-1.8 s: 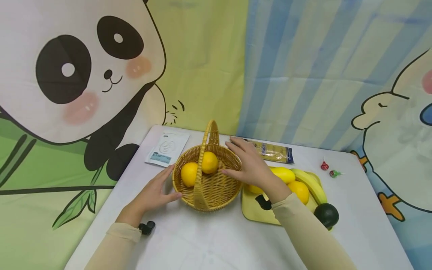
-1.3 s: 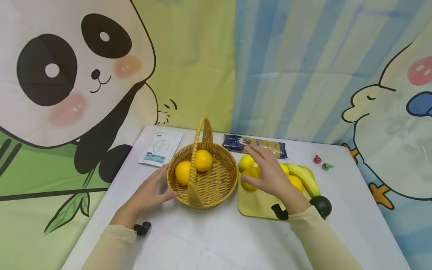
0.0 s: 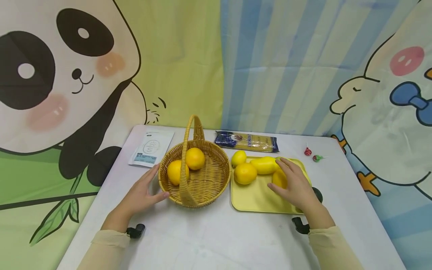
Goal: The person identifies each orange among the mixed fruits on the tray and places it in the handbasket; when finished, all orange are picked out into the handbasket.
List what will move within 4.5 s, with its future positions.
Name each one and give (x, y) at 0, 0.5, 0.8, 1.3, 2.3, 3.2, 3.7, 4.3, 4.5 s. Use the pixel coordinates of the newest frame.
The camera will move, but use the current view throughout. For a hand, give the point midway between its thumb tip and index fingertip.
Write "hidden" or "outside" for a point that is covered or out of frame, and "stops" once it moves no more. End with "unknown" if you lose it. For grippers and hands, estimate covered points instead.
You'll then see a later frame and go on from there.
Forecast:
orange: (280, 178) (280, 178) (280, 178) (283, 179) (281, 182) (275, 185) (272, 181) (267, 175) (263, 173)
right hand: (271, 173) (277, 176) (277, 177) (279, 179) (277, 182) (272, 184) (269, 180) (264, 176) (261, 174)

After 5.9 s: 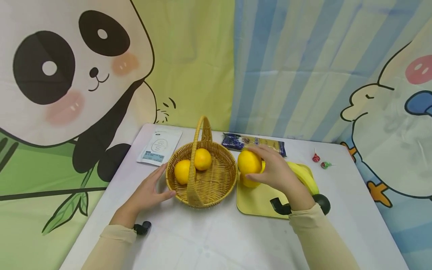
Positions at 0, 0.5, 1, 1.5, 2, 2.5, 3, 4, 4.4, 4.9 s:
orange: (250, 163) (240, 159) (230, 158) (221, 159) (213, 164) (207, 169) (204, 174) (201, 178) stops
right hand: (245, 163) (234, 160) (224, 159) (215, 159) (208, 165) (202, 169) (200, 174) (199, 180) (199, 183) (199, 184)

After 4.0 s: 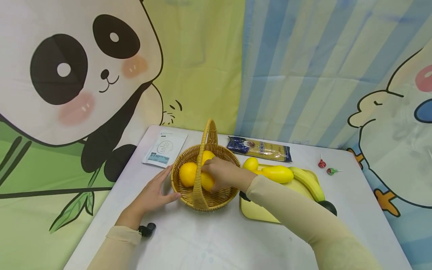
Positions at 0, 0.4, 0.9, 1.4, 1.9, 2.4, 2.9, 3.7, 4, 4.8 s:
right hand: (204, 183) (204, 185) (204, 187) (202, 186) (202, 169) (208, 151) (228, 137) (255, 139) (263, 141) (262, 161)

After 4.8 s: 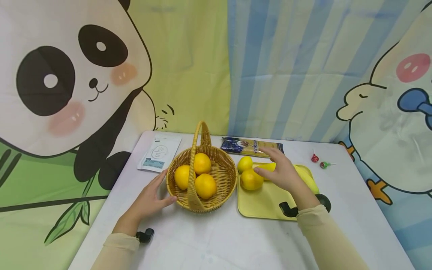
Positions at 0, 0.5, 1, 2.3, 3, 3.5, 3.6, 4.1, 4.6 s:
orange: (251, 180) (251, 180) (251, 180) (251, 181) (251, 182) (255, 185) (256, 185) (261, 178) (262, 170)
right hand: (255, 159) (251, 170) (249, 176) (248, 182) (248, 183) (252, 185) (253, 184) (258, 177) (259, 170)

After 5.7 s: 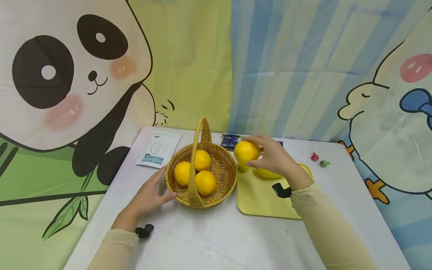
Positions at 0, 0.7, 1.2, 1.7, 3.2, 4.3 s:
orange: (246, 153) (230, 150) (220, 154) (217, 158) (215, 168) (217, 167)
right hand: (243, 152) (226, 150) (217, 154) (214, 158) (210, 170) (207, 153)

